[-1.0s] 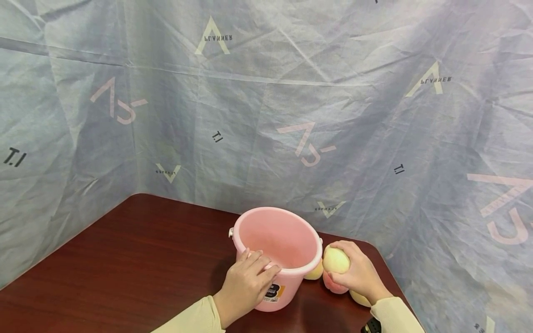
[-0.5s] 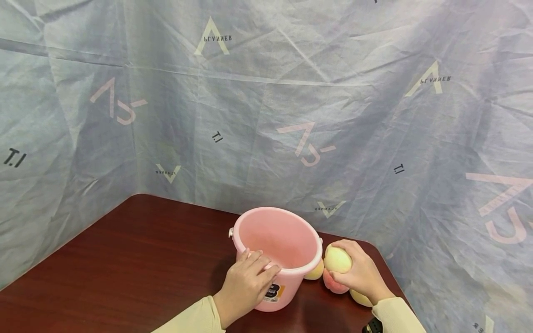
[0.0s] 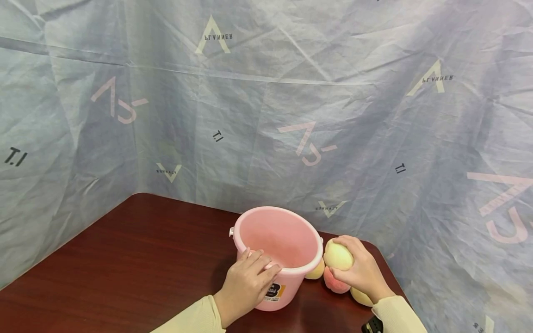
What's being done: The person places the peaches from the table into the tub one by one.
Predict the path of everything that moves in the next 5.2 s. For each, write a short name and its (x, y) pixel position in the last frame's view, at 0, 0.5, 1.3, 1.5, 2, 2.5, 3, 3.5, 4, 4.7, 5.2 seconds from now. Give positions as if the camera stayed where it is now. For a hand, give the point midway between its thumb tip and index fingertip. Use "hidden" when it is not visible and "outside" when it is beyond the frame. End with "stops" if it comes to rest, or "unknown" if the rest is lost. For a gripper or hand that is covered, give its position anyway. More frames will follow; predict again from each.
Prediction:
pale yellow peach: (339, 257) (341, 255) (337, 247) (335, 246) (332, 244) (327, 241) (323, 239) (317, 238) (314, 238) (300, 237) (291, 236)
right hand: (334, 256) (337, 255) (334, 248) (331, 246) (328, 246) (322, 243) (317, 241) (312, 238) (308, 238) (294, 239) (287, 237)

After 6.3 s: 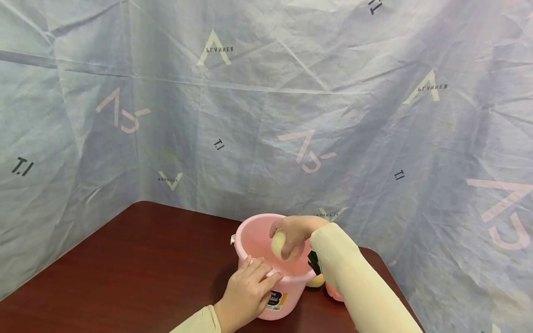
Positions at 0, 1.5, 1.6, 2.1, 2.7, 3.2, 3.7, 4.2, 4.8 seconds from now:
right hand: (278, 250) (280, 244) (280, 245) (295, 248) (315, 248) (328, 254) (338, 262) (340, 268) (341, 279)

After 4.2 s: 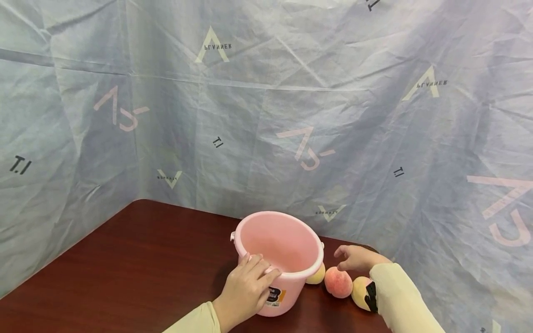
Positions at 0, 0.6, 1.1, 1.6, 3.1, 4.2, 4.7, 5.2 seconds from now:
golden yellow peach: (364, 294) (364, 294) (364, 294) (365, 296) (363, 312) stops
right hand: (338, 265) (340, 276) (346, 276) (354, 282) (356, 316) stops

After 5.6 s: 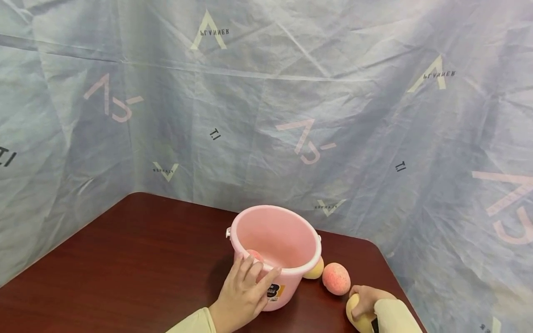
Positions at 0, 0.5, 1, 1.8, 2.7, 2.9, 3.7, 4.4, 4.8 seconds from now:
golden yellow peach: (361, 312) (360, 312) (360, 311) (361, 311) (362, 306) (362, 302) (354, 273) (353, 265) (353, 258)
right hand: (357, 312) (356, 311) (356, 310) (355, 310) (356, 306) (356, 298) (349, 271) (349, 264) (348, 259)

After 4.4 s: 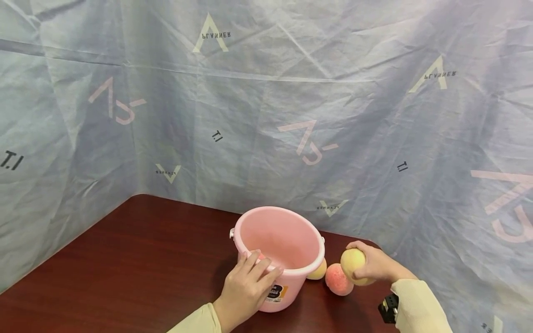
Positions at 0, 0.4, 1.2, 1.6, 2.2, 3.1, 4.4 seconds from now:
golden yellow peach: (356, 265) (356, 258) (356, 246) (355, 241) (349, 244) (341, 235) (314, 224)
right hand: (352, 264) (351, 259) (352, 245) (351, 242) (346, 244) (341, 234) (313, 225)

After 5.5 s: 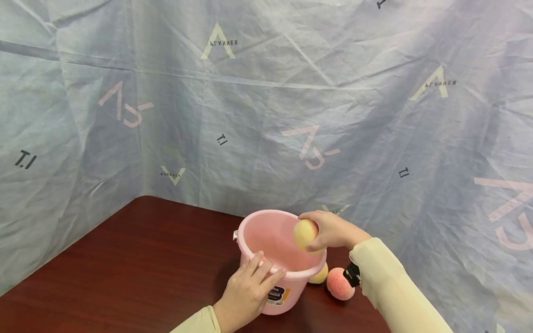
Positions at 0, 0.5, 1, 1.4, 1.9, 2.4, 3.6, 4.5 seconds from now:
golden yellow peach: (308, 235) (300, 239) (292, 240) (292, 240) (289, 236) (280, 255) stops
right hand: (304, 235) (295, 237) (286, 239) (284, 238) (280, 233) (283, 229) (297, 233) (325, 240)

